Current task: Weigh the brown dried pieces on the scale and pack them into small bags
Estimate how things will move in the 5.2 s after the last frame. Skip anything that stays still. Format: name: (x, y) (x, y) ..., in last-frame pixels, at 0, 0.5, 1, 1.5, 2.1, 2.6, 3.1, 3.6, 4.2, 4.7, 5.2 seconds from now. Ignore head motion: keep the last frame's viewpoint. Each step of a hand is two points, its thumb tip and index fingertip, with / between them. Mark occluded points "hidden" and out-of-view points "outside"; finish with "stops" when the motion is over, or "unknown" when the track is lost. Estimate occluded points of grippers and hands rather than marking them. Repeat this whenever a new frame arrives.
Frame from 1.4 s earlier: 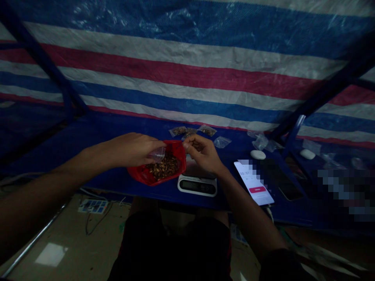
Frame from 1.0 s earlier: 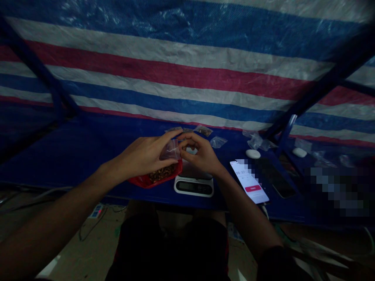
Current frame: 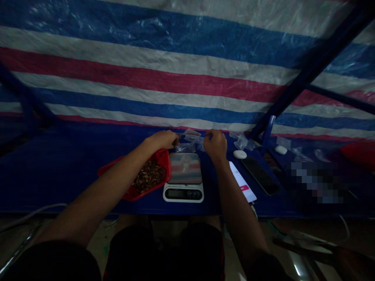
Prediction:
small clear zip bag: (196, 137) (183, 144) stops
small clear zip bag: (178, 144) (173, 134) (163, 142) (156, 164) (149, 171) (136, 168) (135, 171) (137, 169) (132, 171) stops
left hand: (172, 146)/(177, 147) (170, 132)/(172, 131) (163, 144)/(160, 148) (160, 167)/(157, 172) (164, 180)/(160, 155) (142, 172)/(140, 162) (135, 169)/(134, 165) (133, 167)/(135, 166) (129, 173)/(133, 165) (125, 177)/(135, 162) (128, 167)/(137, 161)
right hand: (209, 137)/(205, 134) (194, 136)/(191, 134) (161, 155)/(169, 159) (160, 170)/(168, 177) (156, 171)/(163, 179) (168, 148)/(171, 160) (161, 161)/(165, 163) (168, 161)/(170, 164) (169, 153)/(163, 155) (167, 153)/(164, 152) (165, 154)/(163, 155)

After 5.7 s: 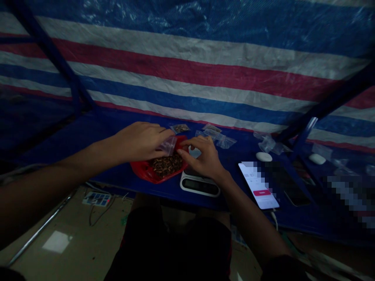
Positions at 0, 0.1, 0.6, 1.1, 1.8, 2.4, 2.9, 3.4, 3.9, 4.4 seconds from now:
red plastic bag of dried pieces: (163, 165) (163, 165) (165, 160) (161, 162) (156, 160) stops
small clear zip bag: (168, 145) (170, 144) (206, 125) (208, 128) hidden hidden hidden hidden hidden hidden
small clear zip bag: (180, 128) (180, 128) (180, 128) (180, 128) (180, 128) (186, 126) (187, 136) (175, 144) (164, 162) (171, 159)
left hand: (165, 154)/(171, 139) (169, 154)/(174, 137) (149, 177)/(154, 165) (142, 188)/(137, 191) (179, 124)/(182, 122) (182, 131)/(183, 127) (187, 146)/(188, 132) (167, 153)/(164, 155) (169, 165)/(165, 171) (178, 163)/(175, 169)
right hand: (177, 151)/(179, 148) (176, 153)/(178, 150) (214, 129)/(215, 131) (208, 133)/(212, 127) (205, 134)/(203, 133) (203, 134)/(202, 134) (194, 137)/(194, 141) (185, 146)/(186, 143) (166, 174)/(174, 173) (174, 163)/(179, 171)

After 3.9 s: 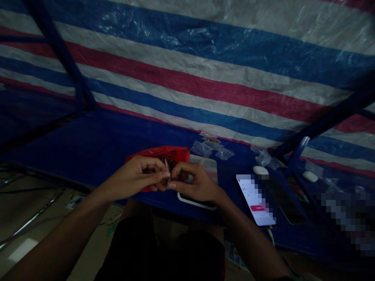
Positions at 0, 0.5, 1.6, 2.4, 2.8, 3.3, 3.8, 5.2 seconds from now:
small clear zip bag: (168, 172) (174, 169) (178, 165) (175, 164) (175, 166) (175, 169) (175, 170) (171, 172)
left hand: (170, 174)/(166, 180) (179, 172)/(175, 179) (182, 161)/(176, 166) (178, 163)/(174, 169) (178, 167)/(174, 174) (179, 169)/(175, 176) (178, 169)/(174, 177) (172, 169)/(169, 174)
right hand: (167, 184)/(175, 183) (174, 172)/(179, 181) (177, 167)/(179, 173) (171, 168)/(178, 171) (173, 169)/(177, 175) (174, 172)/(177, 179) (172, 173)/(177, 179) (171, 173)/(173, 182)

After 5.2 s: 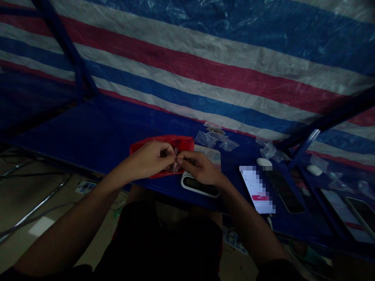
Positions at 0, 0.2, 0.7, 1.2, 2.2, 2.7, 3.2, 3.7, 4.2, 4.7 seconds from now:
red plastic bag of dried pieces: (162, 155) (162, 155) (162, 155) (162, 155) (162, 155) (162, 155) (162, 155) (158, 148) (164, 146) (159, 144)
small clear zip bag: (175, 160) (177, 159) (175, 158) (169, 141) (161, 150) (175, 148) (202, 128) (226, 144) hidden hidden
left hand: (177, 157)/(173, 162) (174, 158)/(173, 162) (183, 169)/(179, 145) (179, 147)/(178, 137) (159, 152)/(158, 152) (174, 160)/(187, 142) (179, 141)/(180, 121) (158, 123)/(161, 121) (167, 156)/(168, 161) (167, 167)/(165, 169)
right hand: (176, 161)/(177, 169) (180, 163)/(183, 169) (183, 159)/(184, 165) (192, 142)/(191, 151) (197, 140)/(197, 148) (192, 143)/(193, 138) (215, 134)/(216, 130) (242, 137)/(238, 133) (218, 131)/(222, 134) unknown

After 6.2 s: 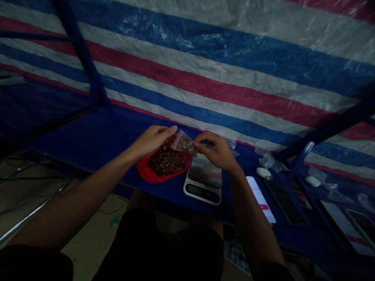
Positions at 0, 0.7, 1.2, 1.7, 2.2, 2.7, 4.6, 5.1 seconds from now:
small clear zip bag: (185, 143) (171, 155) (173, 159) (170, 160) (166, 146) (162, 156) (158, 152) (187, 145)
left hand: (177, 130)/(177, 139) (174, 158)/(172, 158) (174, 161)/(169, 165) (178, 170)/(173, 148) (175, 150)/(176, 139) (159, 158)/(166, 152) (154, 153)/(161, 148) (186, 151)/(196, 135)
right hand: (193, 144)/(194, 145) (167, 159)/(175, 159) (173, 164)/(176, 166) (179, 157)/(178, 160) (212, 134)/(213, 138) (220, 134)/(222, 143) (213, 136)/(218, 149) (198, 152)/(200, 142)

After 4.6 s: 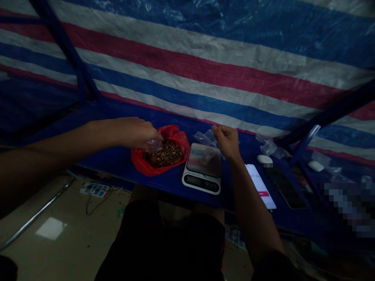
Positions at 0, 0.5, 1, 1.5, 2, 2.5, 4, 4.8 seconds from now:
small clear zip bag: (154, 145) (183, 135) (191, 136) (215, 125) (213, 134) hidden hidden hidden
left hand: (149, 146)/(157, 141) (181, 143)/(191, 124) (192, 144)/(197, 129) (165, 157)/(167, 148) (168, 158)/(175, 150) unknown
right hand: (211, 124)/(217, 138) (195, 142)/(196, 132) (199, 138)/(199, 137) (226, 127)/(223, 126) (223, 131)/(219, 130) (218, 132)/(213, 131) stops

